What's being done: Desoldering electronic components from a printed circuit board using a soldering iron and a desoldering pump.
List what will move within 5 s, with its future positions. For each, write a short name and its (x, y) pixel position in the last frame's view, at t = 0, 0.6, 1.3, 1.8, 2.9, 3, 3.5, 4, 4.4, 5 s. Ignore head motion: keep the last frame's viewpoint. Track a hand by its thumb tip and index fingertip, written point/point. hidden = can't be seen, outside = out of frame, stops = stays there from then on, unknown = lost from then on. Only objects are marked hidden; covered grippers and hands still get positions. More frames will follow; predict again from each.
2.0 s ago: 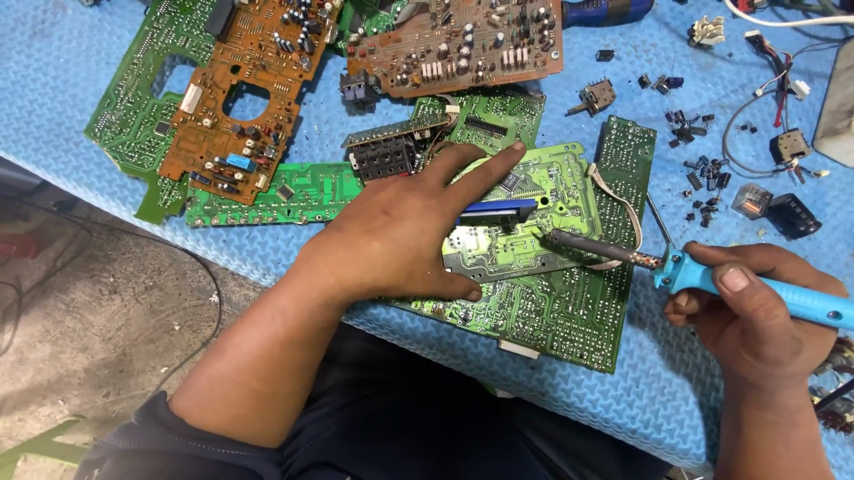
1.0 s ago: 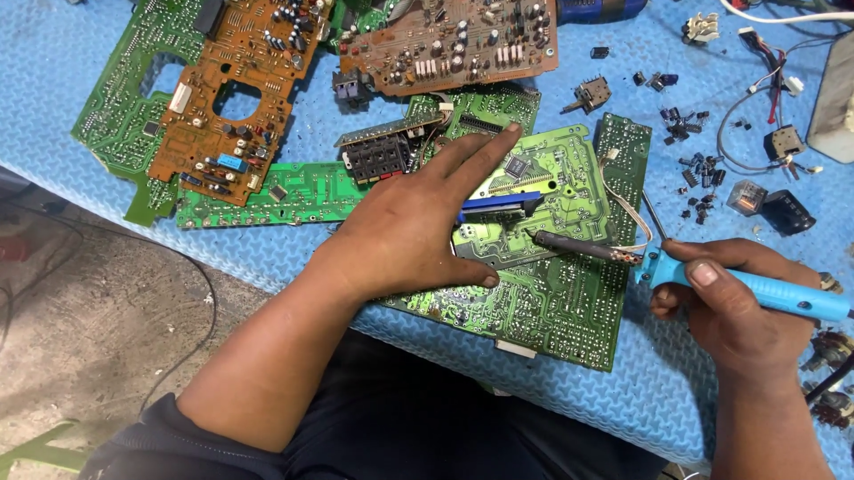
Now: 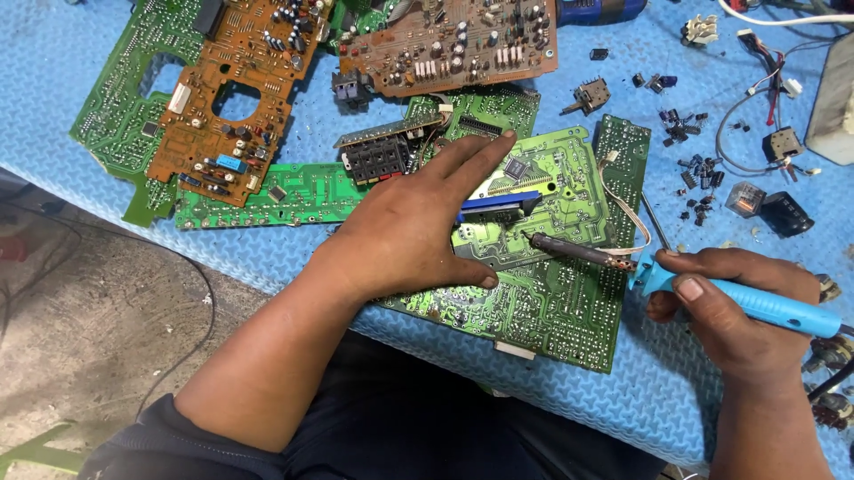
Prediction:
blue-handled soldering iron: (670, 281) (668, 283) (677, 281) (676, 280) (671, 292) (669, 293) (665, 300) stops
blue and silver desoldering pump: (470, 209) (472, 208) (474, 206) (474, 205) (474, 211) (476, 212) (474, 215) (470, 129) (408, 179) (474, 178)
left hand: (490, 288)/(512, 132) (490, 285)/(512, 131) (497, 283)/(510, 143) (497, 290)/(510, 141) (498, 297)/(507, 150) (498, 297)/(507, 149) (497, 295)/(507, 150) (507, 155)/(533, 117) (333, 82)/(411, 180) (514, 167)/(508, 119)
right hand: (676, 282)/(672, 254) (669, 288)/(668, 260) (672, 286)/(664, 259) (671, 281)/(666, 257) (669, 299)/(669, 274) (670, 300)/(671, 274) (659, 308)/(659, 283) (663, 307)/(664, 279) stops

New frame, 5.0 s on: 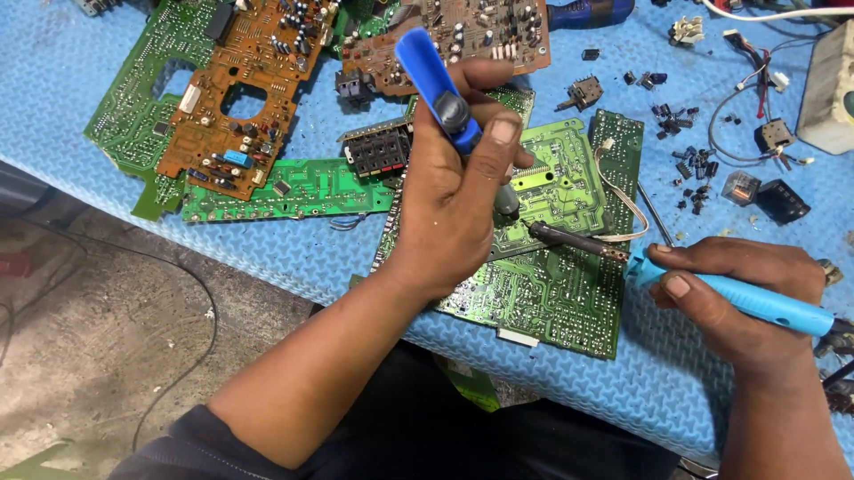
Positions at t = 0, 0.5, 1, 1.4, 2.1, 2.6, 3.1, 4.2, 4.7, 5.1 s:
blue-handled soldering iron: (666, 276) (664, 276) (677, 266) (675, 259) (672, 262) (668, 266) (668, 273) stops
blue and silver desoldering pump: (467, 139) (488, 152) (451, 137) (423, 134) (426, 138) (425, 136) (392, 156) (424, 144) stops
left hand: (506, 123)/(499, 78) (526, 143)/(521, 101) (474, 111)/(469, 79) (425, 100)/(426, 76) (434, 106)/(432, 82) (434, 105)/(433, 79) (261, 78)/(403, 164) (439, 127)/(425, 85) (441, 126)/(422, 85) (433, 125)/(416, 83)
right hand: (666, 283)/(666, 256) (665, 282)/(663, 255) (680, 263)/(676, 237) (682, 254)/(675, 230) (681, 260)/(677, 233) (669, 268)/(666, 241) (666, 274)/(662, 245) stops

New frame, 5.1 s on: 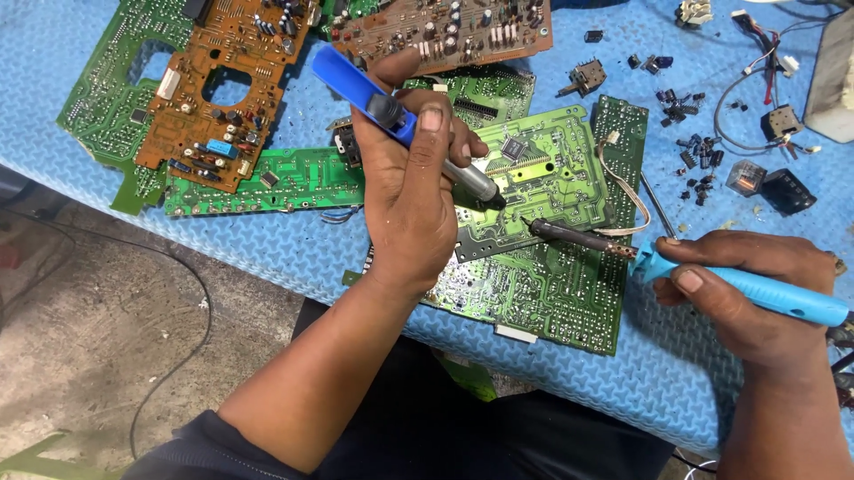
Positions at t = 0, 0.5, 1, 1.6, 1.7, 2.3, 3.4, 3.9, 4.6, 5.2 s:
blue-handled soldering iron: (674, 269) (671, 267) (670, 266) (670, 265) (671, 266) (701, 254) (669, 259) (662, 267) (662, 271) (659, 274)
blue and silver desoldering pump: (418, 136) (451, 153) (457, 156) (467, 161) (479, 167) (389, 91) (413, 123) (414, 124) (357, 123) (401, 131)
left hand: (431, 115)/(412, 67) (474, 137)/(456, 85) (484, 145)/(463, 90) (494, 153)/(479, 98) (509, 159)/(496, 103) (418, 64)/outside (432, 104)/(409, 40) (434, 106)/(410, 41) (324, 72)/(353, 45) (416, 109)/(397, 58)
right hand: (675, 276)/(672, 242) (674, 277)/(673, 242) (675, 277)/(672, 242) (674, 273)/(670, 240) (673, 273)/(668, 240) (707, 250)/(698, 222) (675, 260)/(670, 230) (664, 270)/(661, 240) (662, 275)/(660, 245) (657, 279)/(654, 251)

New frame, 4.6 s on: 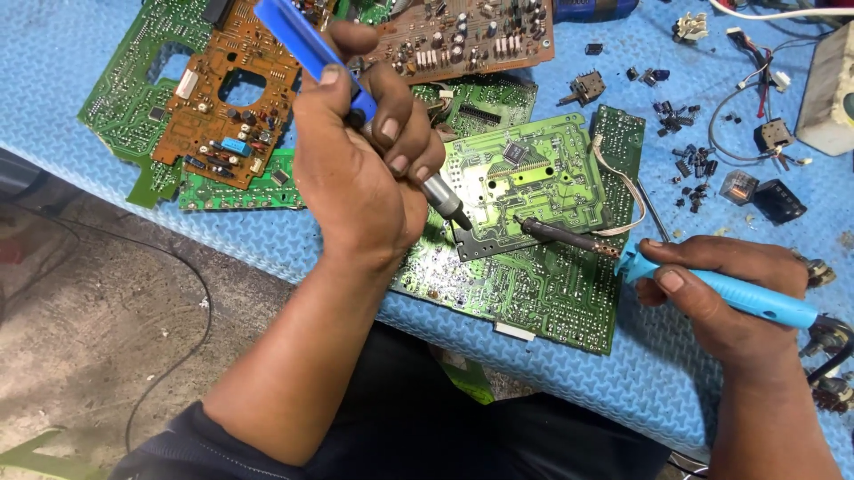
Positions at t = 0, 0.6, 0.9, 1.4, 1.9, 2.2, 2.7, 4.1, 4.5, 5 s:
blue and silver desoldering pump: (371, 123) (411, 132) (417, 133) (431, 138) (436, 140) (445, 143) (483, 172) (421, 138) stops
left hand: (342, 75)/(370, 50) (426, 112)/(409, 64) (436, 115)/(414, 64) (453, 125)/(432, 71) (462, 127)/(445, 74) (474, 135)/(459, 84) (522, 171)/(516, 138) (437, 121)/(416, 76) stops

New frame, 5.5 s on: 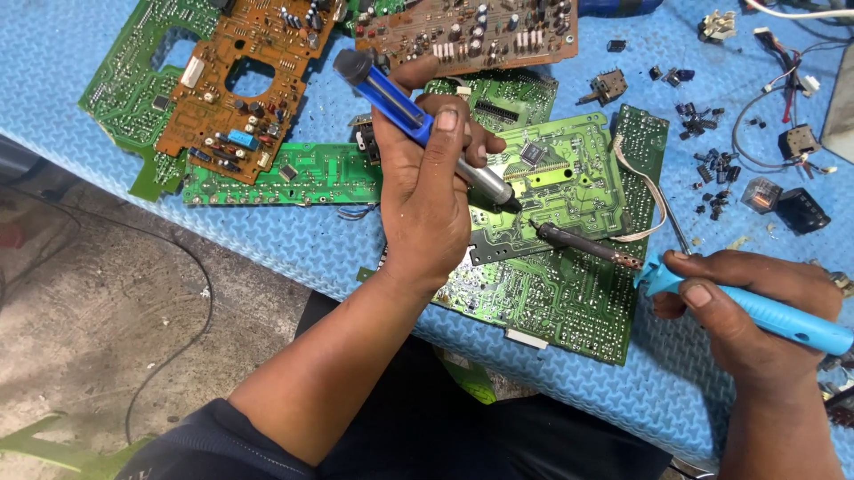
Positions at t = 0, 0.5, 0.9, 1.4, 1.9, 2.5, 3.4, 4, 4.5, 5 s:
blue-handled soldering iron: (679, 284) (679, 282) (680, 284) (678, 284) (699, 273) (684, 271) (677, 278) (680, 279) (676, 281) (672, 281)
blue and silver desoldering pump: (434, 137) (406, 124) (462, 135) (478, 140) (428, 128) (435, 127) (427, 132) (385, 120) (436, 118) (449, 129)
left hand: (448, 118)/(432, 72) (362, 69)/(412, 95) (488, 123)/(481, 83) (512, 138)/(503, 89) (432, 96)/(429, 68) (449, 104)/(442, 71) (410, 94)/(435, 69) (341, 71)/(375, 49) (462, 103)/(436, 37) (478, 117)/(456, 55)
right hand: (679, 283)/(678, 255) (679, 286)/(676, 254) (681, 287)/(676, 255) (679, 287)/(676, 256) (710, 276)/(702, 242) (689, 273)/(685, 241) (681, 279)/(674, 250) (681, 281)/(676, 250) (680, 285)/(677, 255) (672, 283)/(666, 254)

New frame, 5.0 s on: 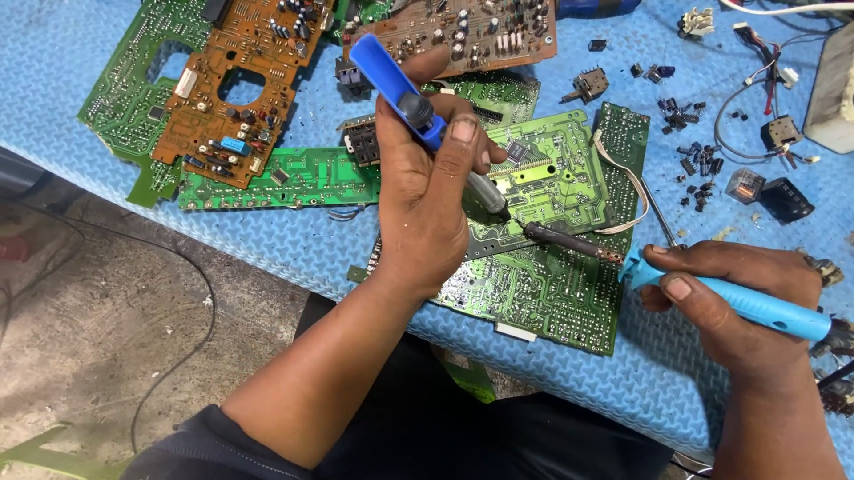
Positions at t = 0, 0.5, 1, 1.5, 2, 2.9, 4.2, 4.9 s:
blue-handled soldering iron: (663, 279) (663, 279) (664, 279) (686, 268) (669, 268) (658, 274) hidden (685, 218)
blue and silver desoldering pump: (435, 135) (454, 144) (506, 174) (426, 125) (418, 129) (420, 130) (429, 146) (419, 142)
left hand: (462, 123)/(440, 64) (486, 139)/(462, 81) (542, 175)/(547, 126) (438, 105)/(416, 50) (428, 109)/(406, 55) (434, 112)/(414, 56) (458, 135)/(440, 80) (444, 135)/(428, 79)
right hand: (663, 281)/(657, 252) (663, 282)/(658, 254) (662, 281)/(657, 254) (692, 267)/(686, 237) (678, 270)/(671, 240) (662, 279)/(656, 247) unknown

